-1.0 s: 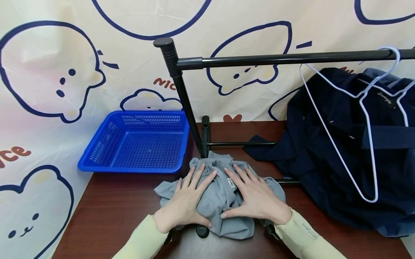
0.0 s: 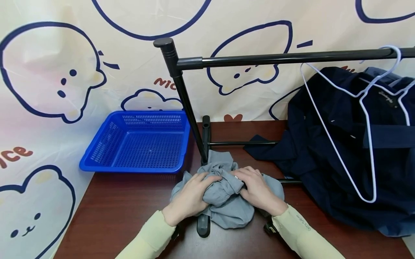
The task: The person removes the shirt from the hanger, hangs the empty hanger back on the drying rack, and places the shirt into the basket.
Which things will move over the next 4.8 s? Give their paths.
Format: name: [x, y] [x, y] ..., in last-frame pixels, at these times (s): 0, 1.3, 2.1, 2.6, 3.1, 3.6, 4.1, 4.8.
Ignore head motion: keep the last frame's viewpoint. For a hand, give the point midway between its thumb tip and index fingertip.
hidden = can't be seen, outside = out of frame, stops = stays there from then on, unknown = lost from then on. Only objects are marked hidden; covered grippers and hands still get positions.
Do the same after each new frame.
gray shirt: [224, 191] [138, 132] [145, 137] [145, 141] [150, 143] [150, 144] [149, 144] [141, 146]
left hand: [211, 188] [136, 132] [138, 128] [130, 134] [139, 139] [144, 148] [145, 149] [139, 135]
right hand: [230, 179] [161, 138] [157, 137] [155, 143] [157, 152] [156, 161] [157, 163] [176, 164]

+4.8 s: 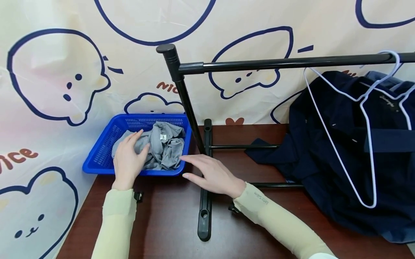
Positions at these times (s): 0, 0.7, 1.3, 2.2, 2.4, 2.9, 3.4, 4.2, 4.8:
left hand: [142, 137] [153, 115] [193, 97] [256, 77] [258, 77] [255, 63] [254, 61] unknown
right hand: [178, 167] [205, 158] [218, 154] [248, 143] [255, 143] [276, 141] [301, 143] [347, 145] [380, 142]

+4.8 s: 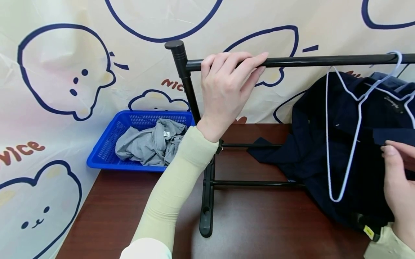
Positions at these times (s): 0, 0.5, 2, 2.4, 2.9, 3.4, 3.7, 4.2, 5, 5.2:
dark navy shirt: [350, 150] [351, 149] [350, 145] [350, 145] [354, 136] [350, 146] [348, 152] [332, 158] [311, 162] [305, 161]
light blue wire hanger: [406, 106] [406, 106] [397, 107] [400, 105] [410, 73] [409, 103] [409, 122] [373, 133] [327, 140] [318, 141]
right hand: [384, 142] [412, 138] [389, 142] [391, 141] [414, 147] unknown

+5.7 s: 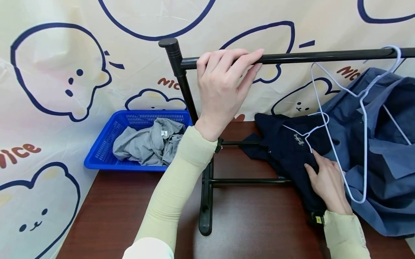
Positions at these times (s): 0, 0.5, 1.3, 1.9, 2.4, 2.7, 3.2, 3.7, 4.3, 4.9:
dark navy shirt: [292, 156] [283, 153] [272, 153] [261, 154] [260, 155] [273, 158] [260, 155] [232, 173] [229, 181] [230, 180]
light blue wire hanger: [305, 140] [292, 138] [281, 138] [268, 135] [282, 137] [300, 144] [306, 154] [248, 158] [233, 159] [229, 159]
right hand: [306, 156] [289, 150] [282, 150] [271, 148] [288, 151] [307, 161] [308, 167] [256, 169] [245, 160] [263, 162]

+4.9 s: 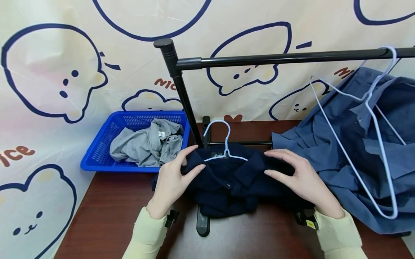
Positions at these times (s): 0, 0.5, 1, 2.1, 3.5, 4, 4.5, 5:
dark navy shirt: [228, 181] [228, 183] [229, 181] [230, 179] [225, 181] [222, 182] [222, 187] [226, 187]
light blue wire hanger: [226, 160] [224, 156] [220, 154] [204, 151] [207, 150] [219, 152] [218, 160] [220, 164]
right hand: [261, 163] [269, 166] [265, 164] [274, 160] unknown

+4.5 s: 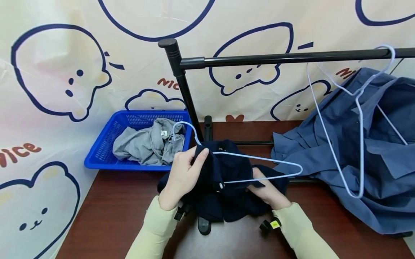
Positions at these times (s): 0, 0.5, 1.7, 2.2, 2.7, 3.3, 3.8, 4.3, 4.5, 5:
dark navy shirt: [224, 186] [228, 185] [231, 186] [230, 187] [233, 187] [236, 188] stops
light blue wire hanger: [220, 158] [222, 163] [225, 162] [230, 161] [252, 156] [259, 158] [266, 167] [272, 169] [273, 170] [285, 171]
left hand: [198, 159] [202, 161] [210, 159] [207, 161] [205, 159] [210, 163] [218, 170] [217, 169] [216, 168] [212, 166]
right hand: [238, 181] [263, 161] [260, 164] [276, 160] [297, 158] [278, 155] [265, 155] [272, 157] [274, 158] [288, 156]

